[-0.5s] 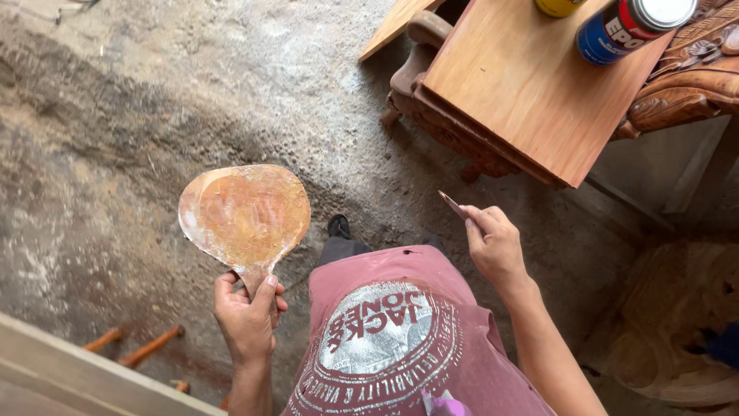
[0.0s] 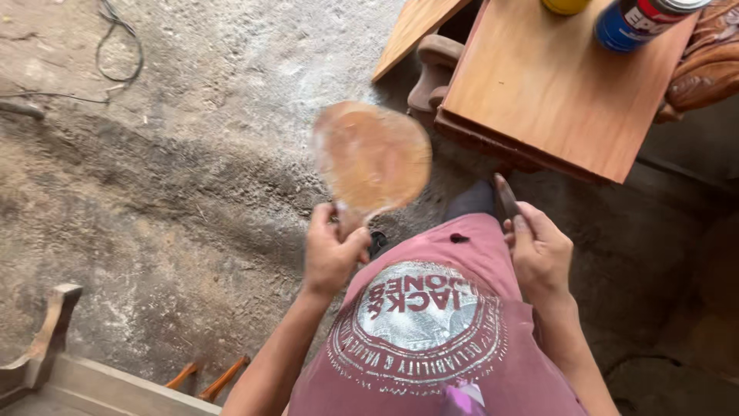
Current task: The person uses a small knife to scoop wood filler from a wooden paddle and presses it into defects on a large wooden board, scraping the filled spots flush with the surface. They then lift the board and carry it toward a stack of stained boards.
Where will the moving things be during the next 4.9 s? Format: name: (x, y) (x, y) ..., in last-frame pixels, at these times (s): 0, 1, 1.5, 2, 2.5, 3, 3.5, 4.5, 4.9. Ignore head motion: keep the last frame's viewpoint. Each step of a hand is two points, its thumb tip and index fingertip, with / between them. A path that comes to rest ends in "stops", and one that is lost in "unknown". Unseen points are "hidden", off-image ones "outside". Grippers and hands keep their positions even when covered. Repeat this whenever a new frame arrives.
round wooden filler paddle: (372, 158) outside hidden hidden hidden hidden hidden hidden hidden
small knife: (507, 196) outside outside (531, 8) outside outside outside outside outside
left hand: (362, 234)/(346, 214) outside (473, 98)/(462, 113) (262, 110)/(260, 105) (166, 5)/(163, 5) outside outside outside outside
right hand: (514, 214)/(512, 200) outside outside (526, 28)/(543, 13) outside outside outside outside outside

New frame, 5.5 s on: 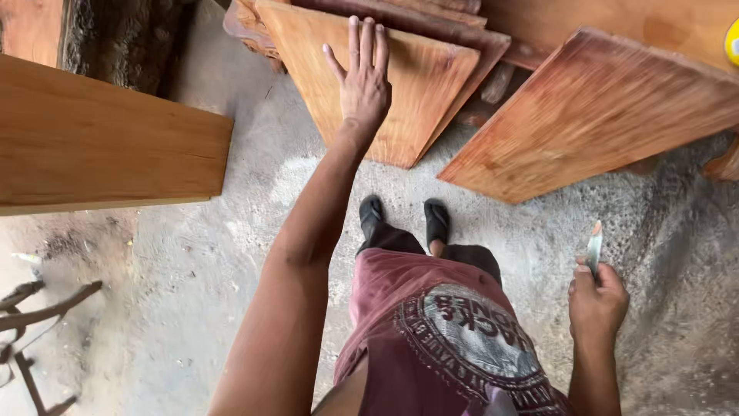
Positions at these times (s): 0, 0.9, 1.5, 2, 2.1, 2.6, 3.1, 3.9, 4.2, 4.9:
small knife: (595, 248) (585, 272) (672, 322) (640, 278) (633, 272) (560, 232) (513, 241) (503, 216) (511, 220) (439, 188)
light golden wooden board: (375, 90) (403, 199) (512, 200) (576, 137) (568, 126) stops
reddish wooden board: (483, 58) (483, 58) (483, 58) (483, 58) (483, 58) (373, 73) (363, 177) (337, 99) (338, 96) (377, 73)
left hand: (376, 76)/(381, 15) (388, 229)/(389, 228) (531, 203)/(532, 202) (598, 143)/(632, 114) (544, 121)/(571, 74) (388, 52)/outside (355, 192)/(365, 173) (377, 76)/(374, 22) (374, 76)/(379, 22) outside
right hand: (581, 257)/(574, 260) (569, 287)/(566, 280) (645, 330)/(644, 320) (622, 295)/(618, 287) (611, 283)/(610, 276) (549, 257)/(548, 248) (503, 262)/(502, 255) (493, 238)/(494, 229) (503, 252)/(503, 243) (437, 206)/(440, 197)

